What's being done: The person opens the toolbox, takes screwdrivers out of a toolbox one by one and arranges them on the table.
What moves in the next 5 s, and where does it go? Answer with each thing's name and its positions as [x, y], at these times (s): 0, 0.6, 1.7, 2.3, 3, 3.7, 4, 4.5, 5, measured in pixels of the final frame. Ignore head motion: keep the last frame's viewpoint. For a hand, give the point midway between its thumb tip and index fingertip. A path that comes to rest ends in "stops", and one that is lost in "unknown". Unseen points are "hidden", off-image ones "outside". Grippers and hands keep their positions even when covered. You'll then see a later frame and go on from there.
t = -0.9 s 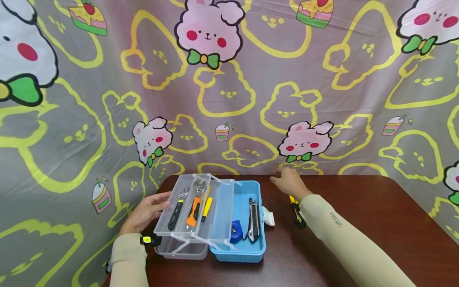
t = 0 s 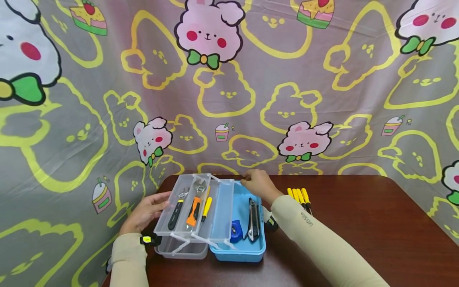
yellow and black screwdriver: [206, 211] [206, 211] [206, 211] [207, 210] [216, 216] [219, 211] [218, 209] [216, 206] [217, 202]
right hand: [241, 179] [226, 185] [206, 198] [205, 202] [210, 206] [213, 200] [215, 201] [212, 193] [213, 188]

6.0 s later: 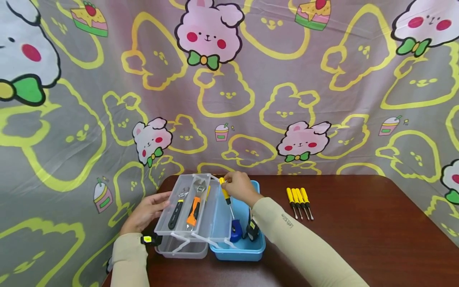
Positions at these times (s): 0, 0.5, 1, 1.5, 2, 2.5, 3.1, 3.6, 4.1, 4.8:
yellow and black screwdriver: [227, 198] [234, 194] [241, 192] [247, 192] [254, 191] [262, 192] [272, 193] [279, 192] [288, 192] [299, 195]
right hand: [221, 182] [229, 179] [235, 179] [242, 179] [249, 178] [257, 178] [269, 179] [276, 179] [284, 180] [298, 184]

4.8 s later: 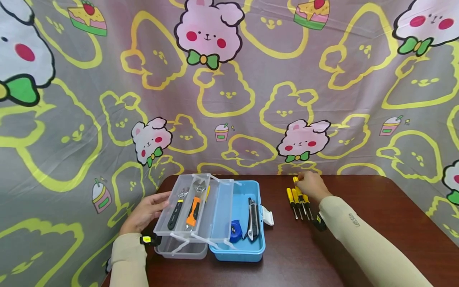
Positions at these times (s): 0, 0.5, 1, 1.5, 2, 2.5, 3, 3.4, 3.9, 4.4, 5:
yellow and black screwdriver: [300, 195] [306, 197] [311, 198] [313, 201] stops
right hand: [298, 184] [304, 184] [309, 186] [311, 189] [312, 191] [312, 192] [311, 194] [313, 194] [310, 191] [297, 183] [285, 177]

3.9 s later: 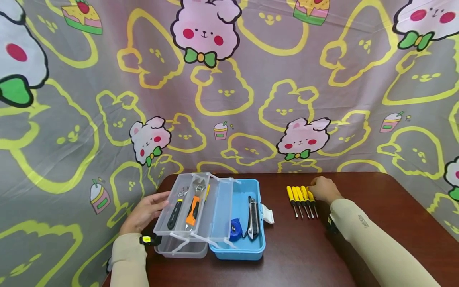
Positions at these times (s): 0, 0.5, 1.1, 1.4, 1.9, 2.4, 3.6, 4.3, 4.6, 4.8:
right hand: [310, 189] [297, 181] [285, 176] [277, 175] [265, 174] [253, 176] [228, 181] [217, 188] [212, 191] [210, 192]

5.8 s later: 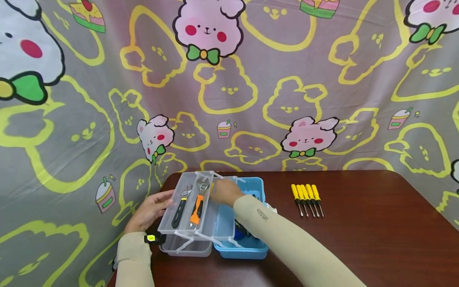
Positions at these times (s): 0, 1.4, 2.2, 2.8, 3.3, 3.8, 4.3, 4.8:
yellow and black screwdriver: [212, 191] [219, 192] [224, 193] [226, 192] [233, 188] [242, 186] [252, 185] [265, 184]
right hand: [212, 196] [217, 192] [221, 186] [220, 184] [227, 179] [235, 173] [246, 172] [258, 172]

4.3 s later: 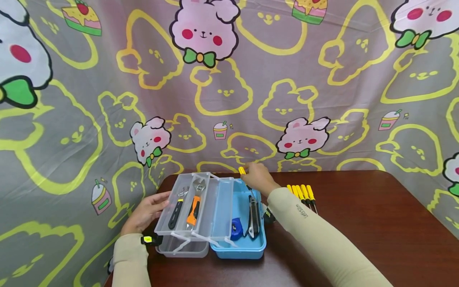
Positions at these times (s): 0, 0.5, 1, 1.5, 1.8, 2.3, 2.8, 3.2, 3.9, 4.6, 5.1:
yellow and black screwdriver: [248, 186] [261, 184] [269, 186] [281, 186] [287, 186] [294, 187] [302, 188] [307, 189] [317, 192] [319, 195] [319, 198]
right hand: [242, 173] [254, 172] [264, 175] [277, 175] [282, 176] [291, 176] [298, 178] [304, 179] [316, 185] [319, 188] [319, 192]

